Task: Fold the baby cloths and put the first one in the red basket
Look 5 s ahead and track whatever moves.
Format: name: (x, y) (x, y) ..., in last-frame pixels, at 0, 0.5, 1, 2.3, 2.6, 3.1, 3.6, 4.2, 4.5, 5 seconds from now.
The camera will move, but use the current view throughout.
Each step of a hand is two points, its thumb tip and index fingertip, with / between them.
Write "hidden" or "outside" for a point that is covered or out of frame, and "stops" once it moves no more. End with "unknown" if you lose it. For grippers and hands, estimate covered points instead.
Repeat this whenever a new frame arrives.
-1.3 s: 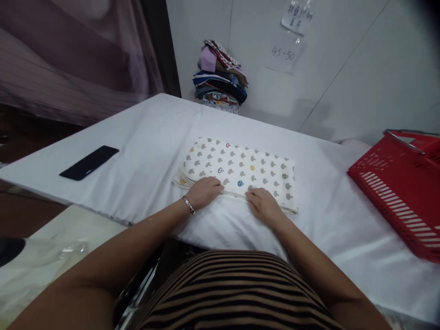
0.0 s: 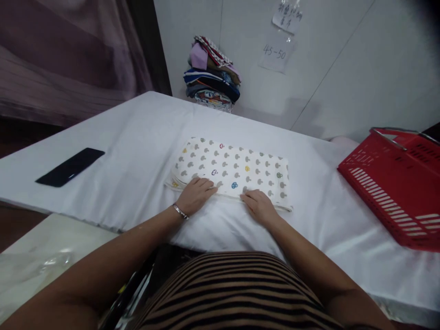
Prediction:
white mushroom-print baby cloth: (232, 171) (227, 168) (228, 167) (227, 166) (227, 168) (227, 167) (236, 174) (237, 176) stops
left hand: (211, 192)/(217, 191) (205, 192)/(213, 187) (207, 191)/(213, 186) (208, 192)/(213, 187) (207, 193)/(214, 189) (199, 191)/(211, 185) (211, 198)/(223, 196) (216, 171)/(211, 157) (220, 164)/(213, 156) (230, 160)/(225, 149)
right hand: (246, 201)/(240, 197) (281, 209)/(276, 198) (290, 210)/(289, 196) (287, 200)/(290, 192) (287, 202)/(289, 194) (286, 198)/(291, 189) (304, 204)/(308, 192) (271, 166)/(278, 159) (269, 164)/(276, 157) (251, 164)/(254, 154)

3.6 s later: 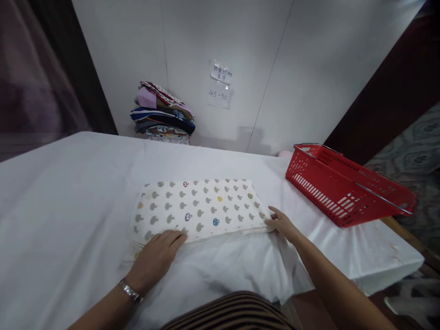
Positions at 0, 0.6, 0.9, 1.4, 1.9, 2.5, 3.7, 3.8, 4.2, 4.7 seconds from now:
white mushroom-print baby cloth: (200, 208) (203, 209) (203, 210) (203, 212) (206, 211) (207, 216) (209, 214) stops
left hand: (173, 247)/(188, 239) (178, 211)/(170, 196) (180, 202)/(173, 194) (193, 194)/(186, 184) (146, 199)/(142, 195) (130, 255)/(130, 259) (128, 259)/(129, 250) (127, 258)/(129, 251) (138, 240)/(133, 243) (138, 208)/(137, 217)
right hand: (269, 219)/(270, 206) (234, 190)/(240, 181) (232, 189)/(237, 180) (215, 193)/(217, 182) (218, 194)/(218, 183) (158, 250)/(155, 238) (153, 260)/(145, 253) (152, 261)/(144, 254) (152, 263)/(143, 257) (190, 220)/(184, 209)

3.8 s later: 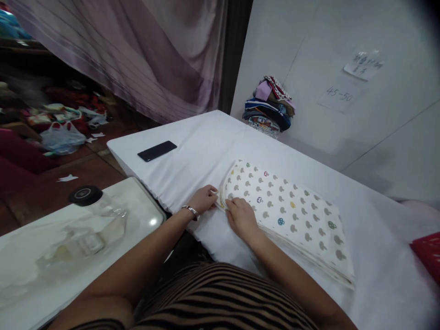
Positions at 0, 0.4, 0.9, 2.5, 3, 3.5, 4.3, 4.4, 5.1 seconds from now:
white mushroom-print baby cloth: (279, 208) (279, 207) (277, 205) (272, 197) (278, 188) (288, 187) stops
left hand: (217, 197)/(218, 193) (225, 190)/(221, 190) (232, 170)/(227, 175) (254, 153)/(245, 152) (256, 157)/(249, 146) (260, 195)/(260, 191) (264, 197)/(263, 197) (264, 200)/(264, 197) (249, 188)/(256, 184)
right hand: (228, 210)/(225, 202) (228, 211)/(225, 203) (263, 201)/(261, 190) (339, 195)/(342, 196) (335, 195)/(345, 194) (297, 215)/(291, 210) (290, 217)/(286, 210) stops

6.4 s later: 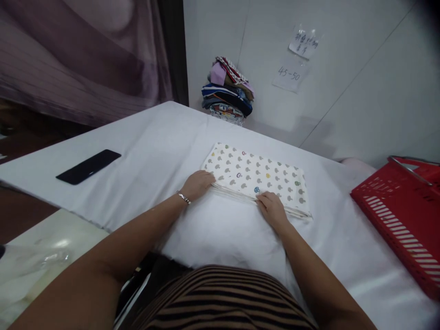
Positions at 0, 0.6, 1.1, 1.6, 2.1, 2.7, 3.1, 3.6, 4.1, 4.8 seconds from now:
left hand: (210, 183)/(215, 184) (226, 188)/(227, 189) (227, 188)/(223, 191) (226, 189)/(223, 192) (225, 189)/(221, 193) (223, 191)/(223, 191) (223, 188)/(222, 189) (221, 188)/(220, 191) (220, 185)/(221, 189) (219, 184)/(218, 188)
right hand: (259, 202)/(255, 198) (251, 198)/(246, 195) (241, 194)/(238, 194) (241, 194)/(238, 195) (242, 194)/(239, 197) (238, 198)/(236, 193) (238, 197)/(236, 193) (236, 196)/(235, 197) (230, 164)/(229, 156) (235, 160)/(236, 153)

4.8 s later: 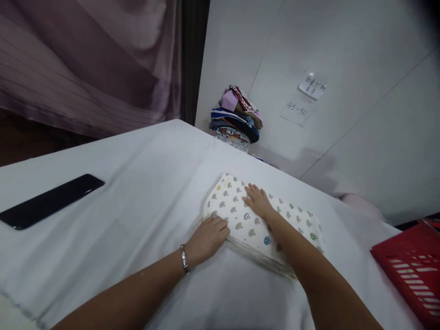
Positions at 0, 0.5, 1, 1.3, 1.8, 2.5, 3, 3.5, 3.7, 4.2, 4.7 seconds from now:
left hand: (225, 234)/(223, 239) (223, 238)/(223, 239) (222, 238)/(225, 240) (224, 237)/(227, 238) (225, 235)/(227, 238) (227, 235)/(227, 234) (227, 235)/(227, 234) (228, 236)/(228, 233) (229, 236)/(228, 233) (230, 239)/(230, 235) (237, 244)/(236, 240)
right hand: (243, 198)/(245, 187) (244, 198)/(247, 188) (218, 193)/(220, 181) (234, 200)/(235, 187) (258, 205)/(258, 193) (275, 211)/(276, 200) (295, 218)/(298, 210) (331, 244)/(327, 238) (339, 270)/(334, 268) (327, 273)/(332, 289) (337, 277)/(348, 292)

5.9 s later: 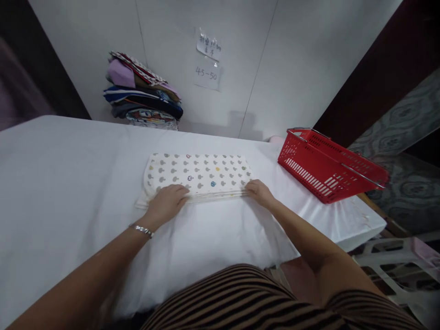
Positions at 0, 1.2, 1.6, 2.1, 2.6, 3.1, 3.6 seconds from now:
left hand: (187, 197)/(190, 195) (222, 189)/(220, 194) (227, 192)/(229, 195) (229, 189)/(230, 193) (229, 189)/(229, 192) (230, 192)/(229, 194) (230, 193)/(227, 196)

